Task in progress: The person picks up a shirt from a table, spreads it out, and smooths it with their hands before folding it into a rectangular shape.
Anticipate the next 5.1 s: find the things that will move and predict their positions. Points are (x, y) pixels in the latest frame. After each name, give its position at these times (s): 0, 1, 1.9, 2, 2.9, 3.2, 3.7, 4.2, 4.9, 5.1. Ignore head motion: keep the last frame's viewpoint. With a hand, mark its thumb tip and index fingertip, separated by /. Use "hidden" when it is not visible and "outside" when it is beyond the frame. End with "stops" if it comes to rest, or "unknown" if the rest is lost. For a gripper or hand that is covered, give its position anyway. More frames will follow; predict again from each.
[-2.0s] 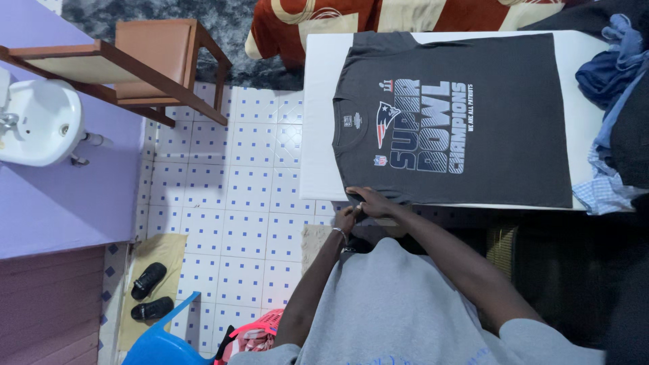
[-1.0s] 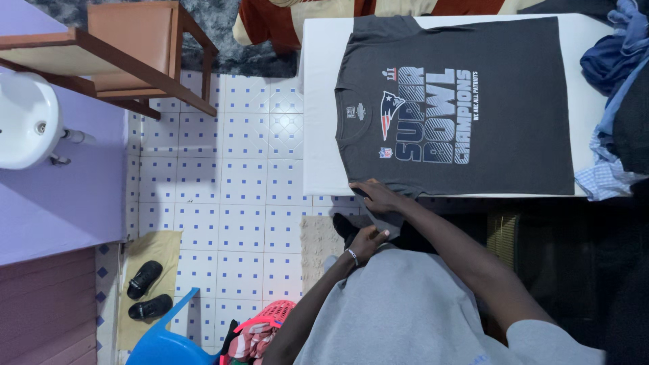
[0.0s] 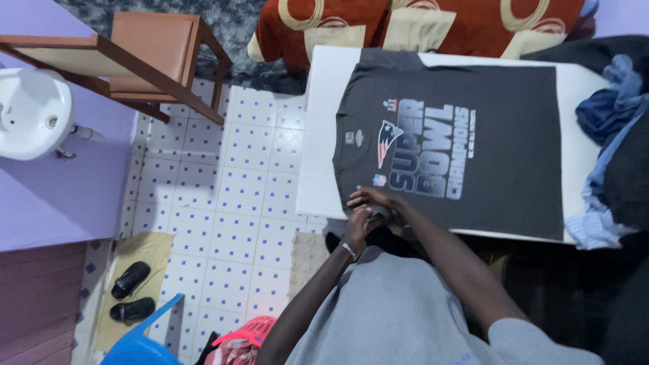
left hand: (368, 211)/(375, 210) (364, 175)/(370, 175) (410, 218)/(411, 215) (415, 224)/(420, 218) (369, 168)/(361, 164) (369, 165)/(366, 165) (378, 167)/(371, 155) (391, 176)/(391, 159) (397, 181)/(394, 162) (397, 180)/(395, 160)
right hand: (357, 188)/(349, 197) (378, 207)/(393, 189) (413, 188)/(416, 185) (409, 187)/(414, 183) (411, 183)/(414, 182) (416, 177)/(415, 179) (419, 176)/(419, 175) (410, 177)/(410, 164) (398, 175)/(395, 154) (398, 176)/(396, 154)

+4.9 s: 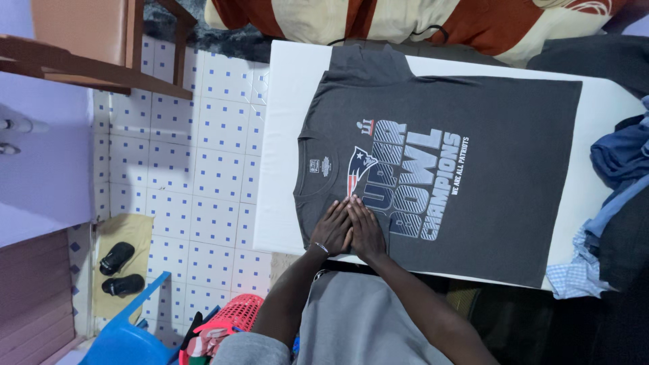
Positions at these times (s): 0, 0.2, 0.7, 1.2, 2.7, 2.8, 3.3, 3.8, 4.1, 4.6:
left hand: (352, 229)/(352, 205) (352, 229)/(353, 204) (322, 236)/(319, 209) (341, 224)/(339, 200) (348, 234)/(350, 208) (341, 230)/(341, 204) (312, 228)/(311, 202) stops
right hand: (353, 225)/(350, 204) (353, 226)/(351, 203) (363, 240)/(377, 215) (351, 227)/(360, 206) (341, 240)/(356, 215) (339, 239)/(356, 215) (344, 246)/(359, 222) (344, 246)/(358, 221) (342, 246)/(358, 221) (353, 245)/(358, 222)

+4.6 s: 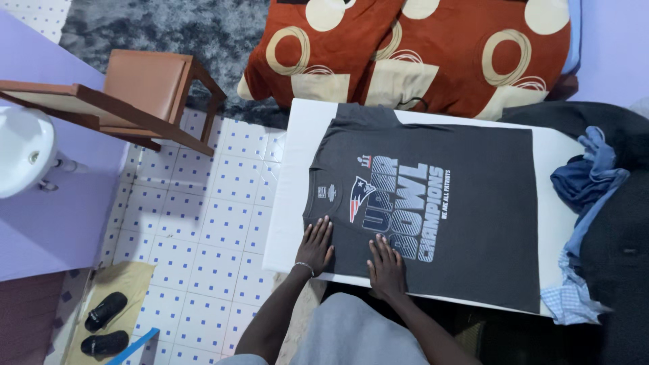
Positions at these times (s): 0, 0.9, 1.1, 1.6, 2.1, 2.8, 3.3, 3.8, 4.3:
left hand: (332, 246)/(328, 222) (341, 174)/(348, 176) (341, 144)/(347, 144) (339, 150)/(340, 140) (337, 145)/(331, 136) (333, 138)/(333, 133) (337, 132)/(341, 137) (336, 135)/(340, 137) (337, 127)/(337, 134)
right hand: (369, 262)/(372, 240) (368, 216)/(365, 210) (361, 202)/(358, 198) (349, 130)/(345, 121) (345, 127)/(340, 122) (381, 128)/(379, 127) (399, 132)/(409, 127) (400, 128)/(399, 134) (395, 130)/(398, 141)

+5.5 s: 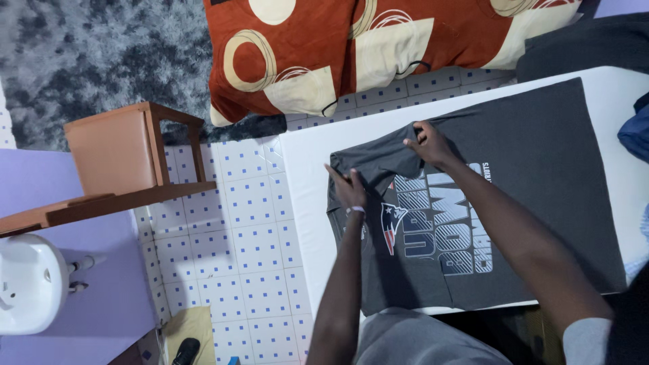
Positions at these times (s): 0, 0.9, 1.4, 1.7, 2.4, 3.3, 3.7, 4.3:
left hand: (352, 171)/(322, 167) (376, 200)/(356, 191) (337, 154)/(336, 162) (331, 158)/(330, 160) (383, 204)/(377, 193) (383, 199)/(376, 191) (384, 175)/(376, 151) (391, 196)/(383, 168)
right hand: (405, 144)/(415, 127) (413, 162)/(416, 125) (408, 143)/(416, 136) (408, 124)/(410, 124) (415, 157)/(421, 152) (416, 161)/(421, 151) (419, 161)/(424, 154) (382, 180)/(380, 161)

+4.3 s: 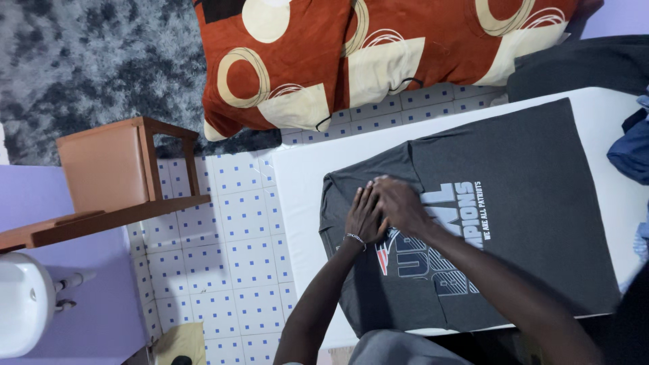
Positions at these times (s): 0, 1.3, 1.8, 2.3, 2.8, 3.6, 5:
left hand: (389, 219)/(382, 190) (391, 198)/(386, 172) (365, 197)/(339, 177) (355, 197)/(332, 176) (393, 209)/(381, 182) (402, 245)/(385, 216) (402, 314)/(394, 287)
right hand: (381, 203)/(378, 184) (387, 192)/(392, 165) (387, 191)/(392, 163) (394, 188)/(399, 160) (389, 194)/(393, 166) (390, 178)/(397, 148) (405, 319)/(404, 290)

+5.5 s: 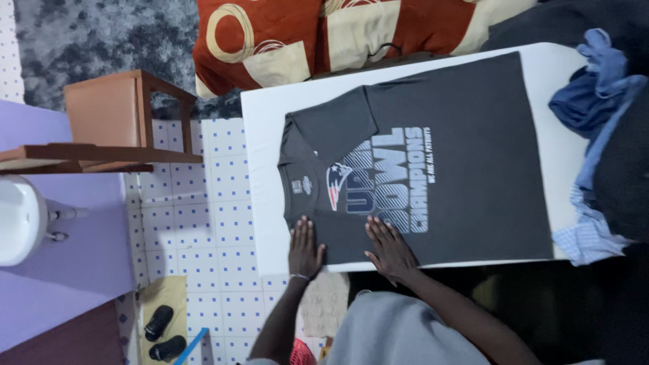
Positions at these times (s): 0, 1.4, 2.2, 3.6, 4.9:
dark gray Super Bowl Champions T-shirt: (413, 175) (414, 175) (417, 177) (425, 162) (437, 161)
left hand: (322, 243)/(307, 220) (417, 254)/(400, 229) (423, 216)/(424, 208) (431, 207)/(428, 203) (467, 238)/(464, 228)
right hand: (365, 252)/(368, 223) (540, 251)/(550, 248) (451, 232)/(458, 228) (543, 47)/(535, 37) (543, 19)/(538, 17)

